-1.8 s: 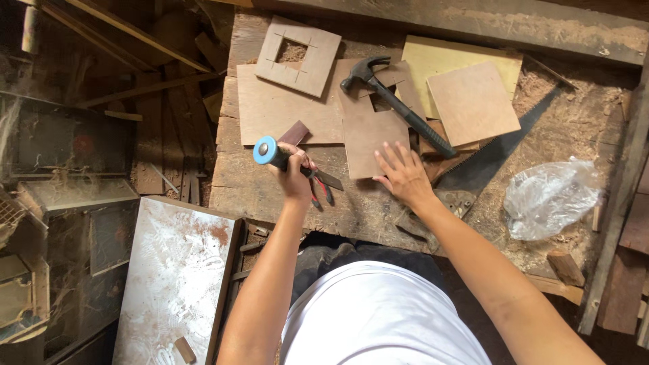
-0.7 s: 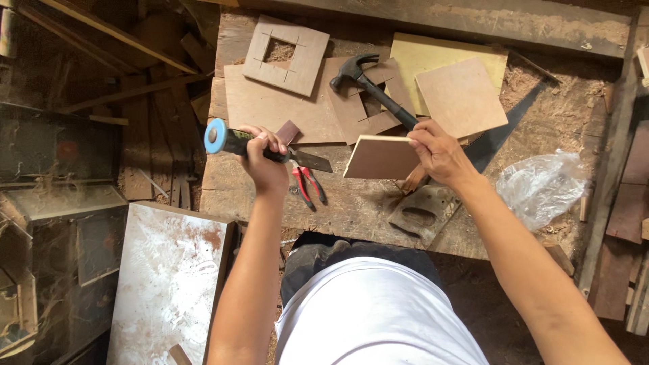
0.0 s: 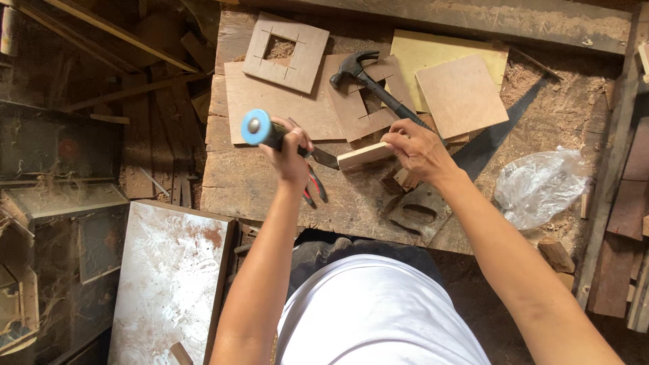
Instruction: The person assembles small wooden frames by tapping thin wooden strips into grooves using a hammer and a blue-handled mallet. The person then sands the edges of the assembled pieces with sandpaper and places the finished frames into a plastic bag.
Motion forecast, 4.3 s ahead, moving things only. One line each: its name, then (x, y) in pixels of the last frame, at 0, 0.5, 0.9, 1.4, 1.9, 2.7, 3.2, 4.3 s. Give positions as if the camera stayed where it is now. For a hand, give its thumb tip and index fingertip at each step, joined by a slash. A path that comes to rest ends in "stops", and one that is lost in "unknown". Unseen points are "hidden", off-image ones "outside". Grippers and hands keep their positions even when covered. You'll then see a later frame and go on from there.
chisel with blue-capped handle: (287, 142) (303, 154) (322, 152) (332, 147) (338, 152) (345, 161) (352, 160) (351, 171)
small plywood square: (367, 156) (365, 164) (375, 170) (381, 166) (395, 168) (400, 173) (399, 172) (409, 171)
left hand: (298, 130)/(293, 133) (322, 147)/(318, 147) (343, 146)/(336, 154) (349, 142)/(340, 149) (361, 148)/(351, 155) (367, 158)/(359, 168) (373, 153)/(364, 161) (373, 165)/(362, 171)
right hand: (388, 147)/(386, 141) (385, 157)/(385, 144) (389, 158)/(389, 146) (391, 159)/(390, 146) (393, 163)/(395, 148) (395, 173)/(398, 160) (391, 172)/(392, 160) (404, 121)/(411, 108)

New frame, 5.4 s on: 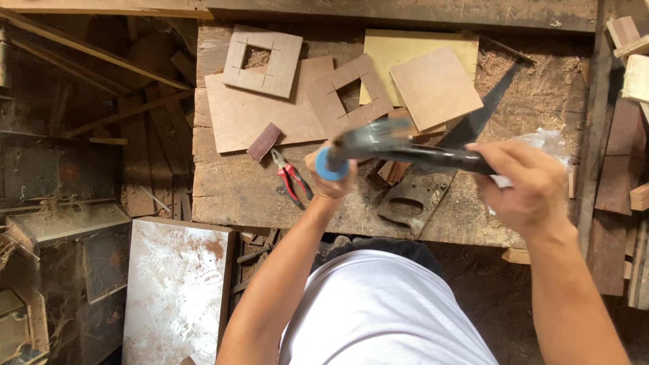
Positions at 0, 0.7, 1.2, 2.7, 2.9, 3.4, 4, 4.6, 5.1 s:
chisel with blue-capped handle: (331, 166) (326, 158) (325, 161) (313, 155) (302, 155) (315, 153) (315, 149) (300, 104) (306, 118)
small plywood square: (373, 154) (373, 154) (373, 154) (373, 154) (373, 154) (373, 154) (373, 154) (373, 154) (353, 131)
black claw hammer: (421, 154) (421, 136) (422, 131) (394, 126) (395, 126) (394, 125) (394, 124) (388, 102) (387, 104)
left hand: (350, 153)/(349, 147) (348, 150)/(338, 160) (345, 157)/(338, 158) (331, 145)/(325, 147) (319, 143)/(311, 143) (334, 143)/(330, 151) (333, 141)/(329, 149) (295, 115)/(289, 100) (344, 159)/(334, 150)
right hand: (470, 163)/(477, 148) (465, 149)/(473, 135) (466, 149)/(472, 136) (421, 150)/(425, 134) (422, 149)/(425, 133) (421, 151)/(424, 135) (420, 151)/(423, 137) (416, 125)/(418, 110) (414, 126)/(416, 111)

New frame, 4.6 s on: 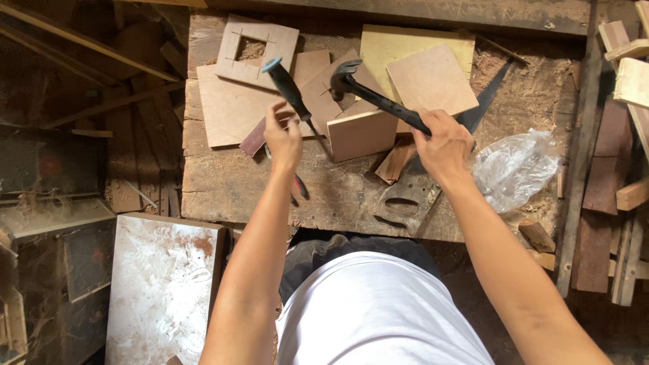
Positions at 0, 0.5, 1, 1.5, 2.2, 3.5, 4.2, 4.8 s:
chisel with blue-capped handle: (298, 105) (309, 123) stops
small plywood square: (362, 135) (360, 136) (327, 142) (321, 146) (247, 179) (309, 168) (383, 172) (359, 182)
black claw hammer: (386, 104) (386, 107) (388, 116) (383, 116) (390, 127) stops
reddish-brown sandpaper piece: (255, 139) (255, 139) (255, 139) (255, 139) (255, 139) (357, 150) (380, 185) (378, 186)
left hand: (293, 117)/(287, 100) (341, 161)/(332, 152) (316, 161)/(311, 160) (317, 170)/(313, 158) (288, 190)/(284, 179) (323, 189)/(314, 179) (357, 191)/(355, 182) (354, 194)/(354, 195)
right hand: (416, 128)/(418, 114) (413, 129)/(415, 114) (406, 145)/(411, 133) (387, 149)/(396, 126) (299, 188)/(286, 177) (365, 162)/(360, 152) (377, 178)/(371, 186) (371, 176)/(364, 188)

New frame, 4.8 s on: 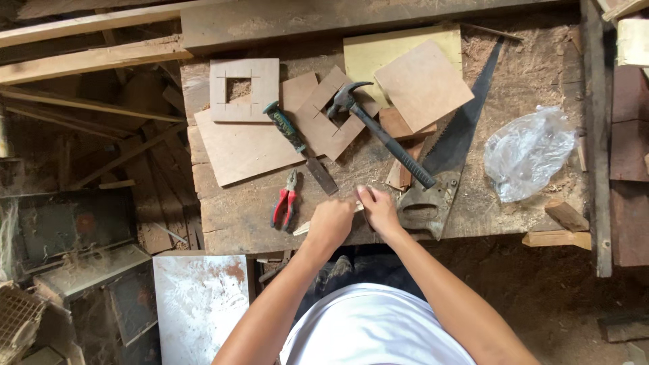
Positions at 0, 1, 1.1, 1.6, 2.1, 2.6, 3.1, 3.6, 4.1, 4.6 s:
small plywood square: (330, 217) (331, 216) (333, 224) (333, 226) (331, 225) (328, 224) (352, 197) (350, 199) (351, 185) (345, 189)
reddish-brown sandpaper piece: (367, 201) (367, 202) (366, 211) (366, 208) (367, 208) (366, 215) (359, 198) (359, 193) (358, 176) (368, 171)
left hand: (347, 211)/(348, 211) (350, 222)/(352, 220) (348, 229)/(352, 223) (354, 230)/(351, 218) (350, 228)/(350, 224) (349, 225)/(349, 223) (344, 217)/(347, 193) (342, 211)/(343, 195) (344, 200)/(347, 179) (340, 204)/(339, 186)
right hand: (361, 189)/(358, 200) (368, 189)/(363, 203) (367, 190)/(359, 203) (355, 201)/(356, 212) (361, 204)/(359, 215) (367, 203)/(361, 215) (347, 190)/(361, 204) (347, 181)/(362, 197) (347, 172)/(358, 189) (346, 167)/(362, 185)

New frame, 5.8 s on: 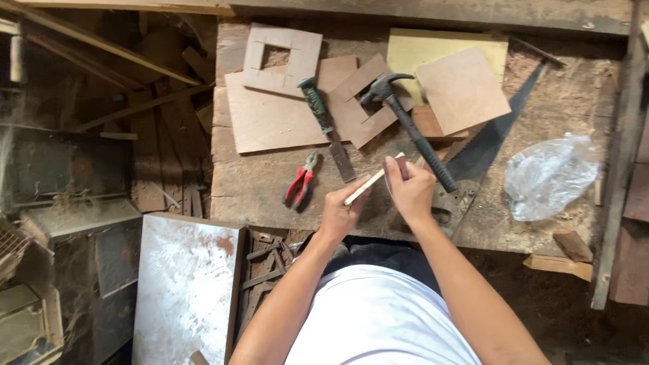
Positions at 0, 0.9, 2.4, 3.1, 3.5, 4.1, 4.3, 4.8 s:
small plywood square: (370, 181) (373, 182) (374, 180) (379, 174) (372, 176) (386, 188) (407, 179) (395, 186)
reddish-brown sandpaper piece: (399, 168) (364, 200) (373, 194) (370, 197) (381, 186) (394, 204) (412, 207) (428, 199)
left hand: (361, 195)/(365, 178) (357, 200)/(367, 179) (359, 198)/(366, 176) (365, 191)/(370, 172) (363, 194)/(370, 172) (392, 226)/(381, 158) (406, 204)/(407, 162) (378, 200)/(394, 179)
right hand: (383, 164)/(382, 181) (359, 183)/(365, 199) (365, 182)/(379, 195) (361, 186)/(366, 196) (376, 171)/(372, 186) (384, 197)/(388, 207) (412, 186)/(403, 186) (427, 182)/(426, 183)

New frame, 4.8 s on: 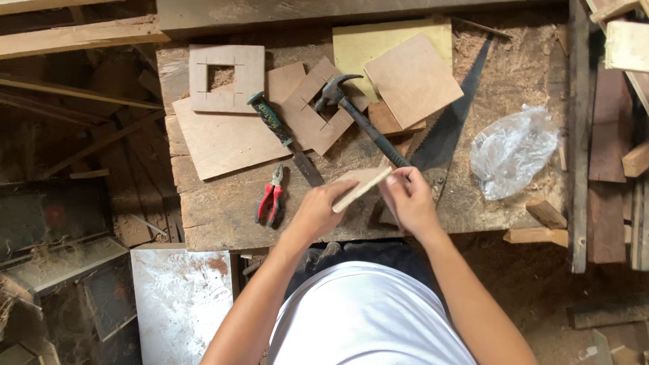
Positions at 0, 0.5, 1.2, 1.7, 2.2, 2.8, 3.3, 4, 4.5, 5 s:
small plywood square: (360, 188) (323, 178) (317, 180) (321, 176) (340, 177) (309, 207) (306, 210) (308, 206) (340, 190) (338, 193)
reddish-brown sandpaper piece: (396, 195) (349, 208) (351, 174) (363, 170) (351, 195) (344, 201) (343, 195) (350, 200) (362, 194) (365, 169)
left hand: (345, 204)/(357, 180) (327, 203)/(334, 178) (318, 213)/(318, 176) (318, 211)/(320, 173) (326, 197)/(325, 184) (319, 216)/(322, 208) (313, 220)/(321, 218) (316, 218)/(322, 212) (329, 203)/(324, 196) (330, 209)/(332, 187)
right hand: (392, 178)/(392, 178) (348, 204)/(347, 193) (347, 167)/(361, 162) (361, 153)/(381, 147) (356, 186)/(362, 174) (341, 190)/(339, 192) (332, 197)/(338, 195) (347, 193)/(347, 193) (360, 182)/(362, 190) (354, 165)/(371, 173)

